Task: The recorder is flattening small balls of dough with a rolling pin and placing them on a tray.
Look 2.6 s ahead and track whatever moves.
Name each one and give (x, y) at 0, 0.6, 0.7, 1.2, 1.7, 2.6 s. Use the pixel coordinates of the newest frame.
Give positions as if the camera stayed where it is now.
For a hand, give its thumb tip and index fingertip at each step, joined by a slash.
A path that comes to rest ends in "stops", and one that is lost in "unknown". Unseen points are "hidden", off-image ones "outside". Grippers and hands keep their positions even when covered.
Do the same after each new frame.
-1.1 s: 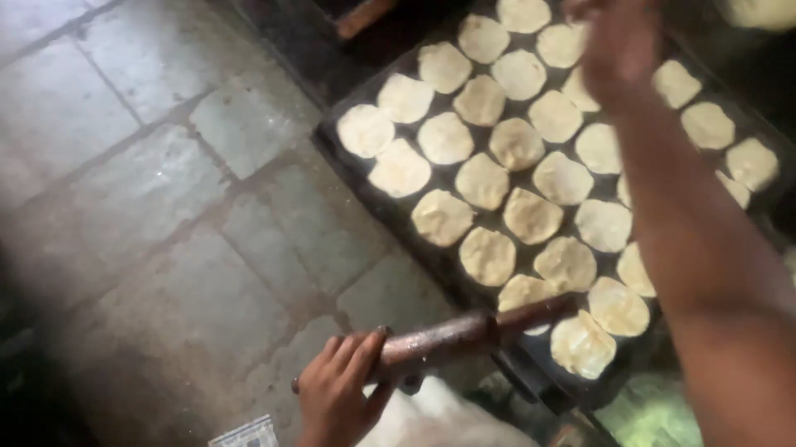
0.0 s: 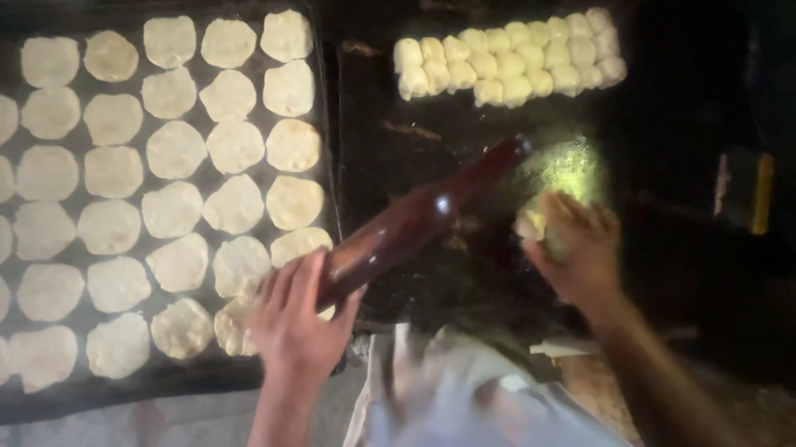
dark wooden rolling pin: (396, 233) (506, 209) (505, 195) (473, 306) (211, 419) outside
small pale dough piece: (535, 221) (525, 227) (522, 222) (524, 231) (262, 205) hidden
left hand: (350, 283)/(318, 248) (479, 221)/(463, 189) (471, 198)/(450, 175) (433, 315)/(456, 280) outside/(145, 446) outside
right hand: (532, 237)/(543, 201) (590, 176)/(588, 180) (588, 162)/(586, 166) (541, 229)/(535, 206) (234, 171)/(241, 163) (357, 155)/(387, 154)

